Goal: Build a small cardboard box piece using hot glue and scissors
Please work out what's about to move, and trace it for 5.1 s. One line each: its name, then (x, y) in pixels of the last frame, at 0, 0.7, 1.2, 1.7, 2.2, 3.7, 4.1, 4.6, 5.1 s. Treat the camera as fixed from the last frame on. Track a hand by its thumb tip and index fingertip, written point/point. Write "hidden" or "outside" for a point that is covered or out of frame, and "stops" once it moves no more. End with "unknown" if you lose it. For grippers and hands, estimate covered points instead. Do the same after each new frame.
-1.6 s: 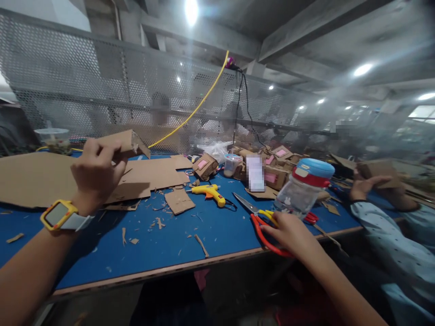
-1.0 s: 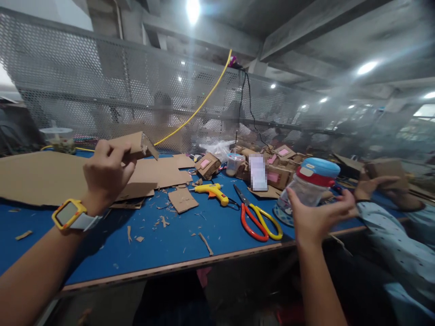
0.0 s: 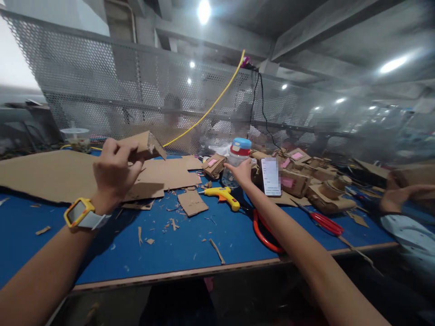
small open cardboard box: (141, 147) (149, 151) (157, 156) (165, 167) (171, 175) (172, 171) (173, 169) stops
large scissors with red and yellow handles: (263, 231) (269, 220) (280, 221) (294, 222) stops
left hand: (136, 157)/(135, 145) (143, 159)/(141, 149) (152, 163)/(153, 154) (169, 177)/(173, 170) (174, 183)/(182, 182) (177, 180)/(178, 161) (177, 181)/(184, 165) (175, 179)/(175, 160) (177, 180)/(179, 162)
right hand: (225, 164)/(242, 155) (264, 224)/(263, 218) unknown

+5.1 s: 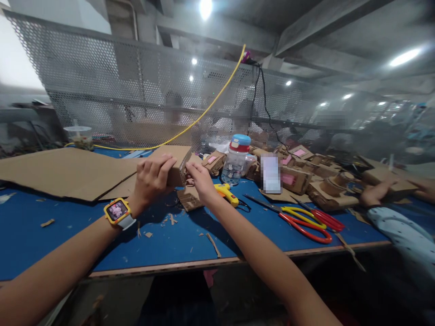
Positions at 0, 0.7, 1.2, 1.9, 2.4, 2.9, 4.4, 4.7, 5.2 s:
small open cardboard box: (173, 164) (169, 161) (176, 192) (182, 193) (186, 192) (170, 171) hidden (160, 161) (160, 163)
large scissors with red and yellow handles: (287, 216) (287, 216) (287, 215) (288, 216) (313, 212) (237, 201) (218, 211) (213, 216) (218, 217)
left hand: (175, 176)/(176, 158) (169, 174)/(168, 155) (176, 187)/(179, 186) (180, 188)/(182, 182) (191, 186)/(184, 180) (172, 162)/(164, 157) unknown
right hand: (180, 160)/(186, 170) (236, 168)/(236, 168) (298, 220)/(300, 224) (299, 220)/(300, 221) (300, 216)/(296, 217) (216, 208)/(227, 204) (196, 223)/(211, 204) (197, 223)/(213, 211) (204, 224)/(218, 219)

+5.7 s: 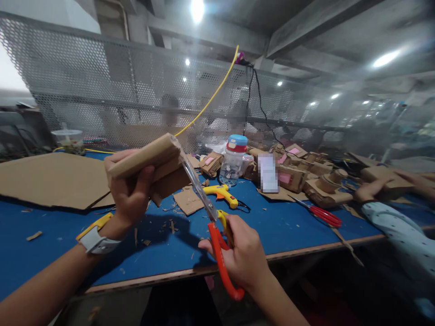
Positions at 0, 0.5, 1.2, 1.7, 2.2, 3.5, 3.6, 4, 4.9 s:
small open cardboard box: (156, 168) (156, 169) (158, 167) (157, 166) (160, 169) (165, 171) (165, 171) (164, 170) (159, 170)
large scissors with red and yellow handles: (215, 223) (216, 222) (217, 216) (218, 220) (213, 215) (218, 215) (218, 215) (217, 213) (216, 219)
left hand: (152, 168)/(138, 154) (152, 169)/(140, 152) (152, 166)/(139, 152) (152, 165)/(139, 154) (158, 163)/(143, 158) (166, 164)/(147, 160) (165, 164)/(147, 160) (163, 160)/(148, 157) (158, 152)/(155, 153)
right hand: (199, 242)/(219, 235) (206, 225)/(222, 235) (202, 224)/(221, 230) (202, 232)/(218, 219) (197, 227)/(215, 229) (202, 228)/(221, 233) (204, 224)/(223, 233) (205, 218)/(224, 232) (207, 249)/(212, 230)

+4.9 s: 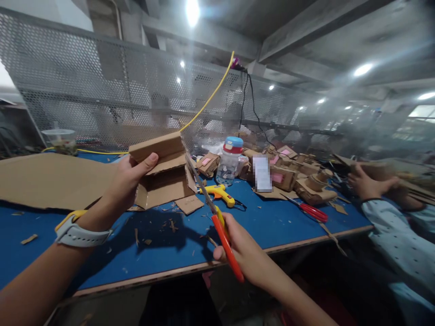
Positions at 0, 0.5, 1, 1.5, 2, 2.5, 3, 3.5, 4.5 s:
small open cardboard box: (162, 170) (165, 174) (168, 177) (171, 180) (173, 182) (172, 179) (170, 178) (169, 176) (169, 170)
large scissors with red and yellow handles: (216, 216) (219, 223) (217, 220) (222, 216) (224, 218) (220, 215) (218, 218) (216, 217) (279, 210)
left hand: (162, 153)/(157, 154) (166, 158)/(155, 153) (167, 159)/(165, 154) (168, 159)/(169, 162) (171, 160)/(173, 163) (172, 160)/(174, 162) (170, 160)/(163, 157) (169, 160)/(160, 156) (166, 154)/(164, 157)
right hand: (208, 245)/(212, 227) (203, 249)/(221, 229) (198, 237)/(221, 232) (207, 235)/(226, 229) (213, 222)/(226, 229) (203, 234)/(227, 231) (199, 269)/(221, 240) (196, 252)/(216, 236) (265, 212)/(277, 230)

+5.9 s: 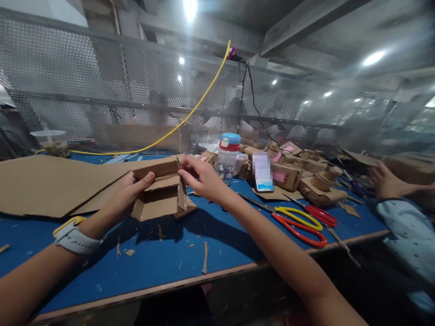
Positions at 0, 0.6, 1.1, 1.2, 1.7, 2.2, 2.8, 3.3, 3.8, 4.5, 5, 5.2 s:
small open cardboard box: (160, 187) (163, 194) (162, 195) (162, 195) (163, 193) (163, 192) (165, 191) (165, 193) (167, 198) (165, 200) (162, 194) (162, 195)
left hand: (159, 170)/(160, 170) (163, 174)/(167, 180) (166, 175)/(171, 182) (166, 174)/(171, 183) (165, 177)/(170, 181) (168, 178)/(170, 180) (163, 178)/(155, 177) unknown
right hand: (178, 171)/(183, 174) (178, 178)/(186, 179) (178, 178)/(186, 181) (179, 178)/(186, 180) (180, 180)/(186, 180) (180, 177)/(188, 180) (184, 182)/(184, 185) (186, 187)/(187, 188) (186, 193)/(193, 194) (187, 191)/(190, 193) (185, 183)/(181, 186) (186, 181)/(182, 185)

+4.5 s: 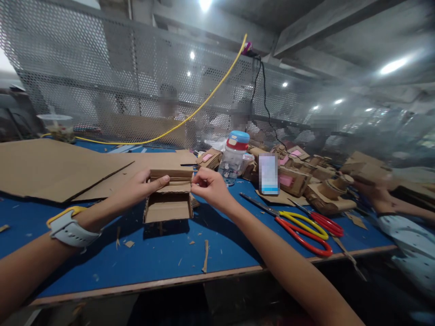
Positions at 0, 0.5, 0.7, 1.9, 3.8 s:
left hand: (173, 176)/(167, 177) (176, 174)/(174, 171) (174, 171)/(173, 169) (168, 178)/(173, 172) (171, 178)/(165, 174)
right hand: (192, 187)/(195, 189) (191, 178)/(186, 181) (191, 177)/(187, 180) (188, 187)/(191, 192) (187, 186)/(189, 194)

